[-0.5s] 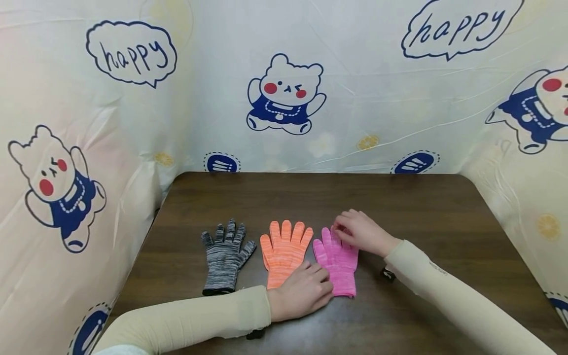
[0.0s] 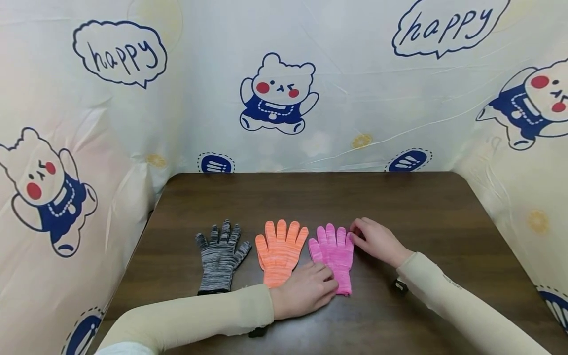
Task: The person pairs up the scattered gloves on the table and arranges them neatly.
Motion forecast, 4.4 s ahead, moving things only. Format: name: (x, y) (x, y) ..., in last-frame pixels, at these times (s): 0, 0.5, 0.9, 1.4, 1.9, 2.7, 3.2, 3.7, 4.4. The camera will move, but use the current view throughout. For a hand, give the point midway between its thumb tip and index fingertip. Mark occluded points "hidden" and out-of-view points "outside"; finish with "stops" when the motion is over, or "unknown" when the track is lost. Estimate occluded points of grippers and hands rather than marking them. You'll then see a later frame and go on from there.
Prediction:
right hand: (342, 236) (344, 236) (334, 232) (333, 232) (335, 232) (333, 230) (323, 227) (322, 227) (339, 235)

